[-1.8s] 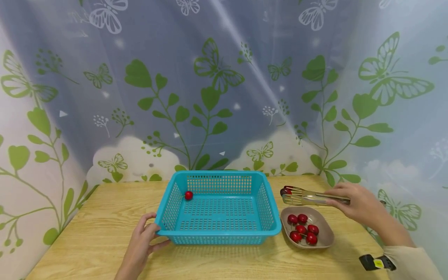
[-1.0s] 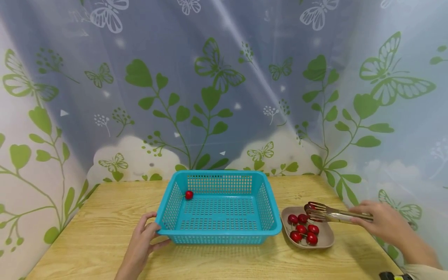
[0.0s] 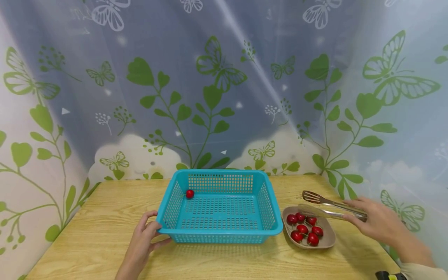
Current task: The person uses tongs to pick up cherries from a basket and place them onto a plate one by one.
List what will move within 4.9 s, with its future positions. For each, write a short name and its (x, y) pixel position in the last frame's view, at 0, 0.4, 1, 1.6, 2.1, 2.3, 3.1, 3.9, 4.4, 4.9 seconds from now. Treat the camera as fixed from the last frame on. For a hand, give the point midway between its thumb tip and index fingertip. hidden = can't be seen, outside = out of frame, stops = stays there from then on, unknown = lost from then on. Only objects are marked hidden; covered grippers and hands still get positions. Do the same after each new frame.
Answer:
metal tongs: (339, 210) (322, 202) (280, 179) (242, 176) (224, 178) (219, 178) (214, 184) (211, 188) (218, 186) (223, 182)
red cherry: (190, 194) (190, 194) (190, 194) (190, 194) (190, 194) (190, 194) (190, 194) (190, 192) (194, 192) (198, 187)
right hand: (335, 207) (319, 198) (279, 180) (243, 175) (227, 177) (224, 177) (213, 183) (213, 187) (220, 185) (227, 181)

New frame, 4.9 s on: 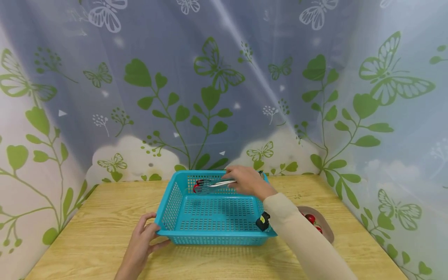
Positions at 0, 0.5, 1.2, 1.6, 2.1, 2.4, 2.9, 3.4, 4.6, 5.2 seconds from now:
metal tongs: (221, 183) (224, 180) (244, 181) (251, 182) (253, 183) (260, 183) (266, 183) (278, 182) (328, 200) (340, 218)
red cherry: (197, 188) (196, 186) (213, 186) (219, 185) (220, 186) (225, 185) (231, 185) (243, 183) (288, 196) (301, 217)
right hand: (225, 181) (227, 179) (246, 181) (252, 181) (254, 182) (259, 181) (265, 182) (278, 181) (324, 199) (337, 218)

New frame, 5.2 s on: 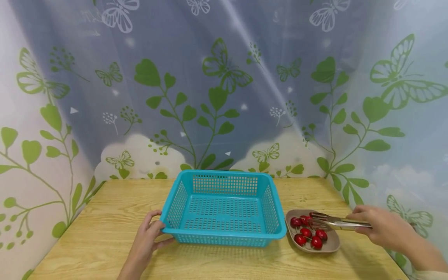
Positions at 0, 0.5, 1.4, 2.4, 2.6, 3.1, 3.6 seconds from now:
metal tongs: (347, 223) (349, 226) (343, 209) (323, 198) (322, 199) (319, 202) (319, 203)
red cherry: (306, 220) (308, 223) (312, 227) stops
right hand: (344, 223) (344, 224) (341, 208) (323, 197) (322, 199) (322, 202) (321, 204)

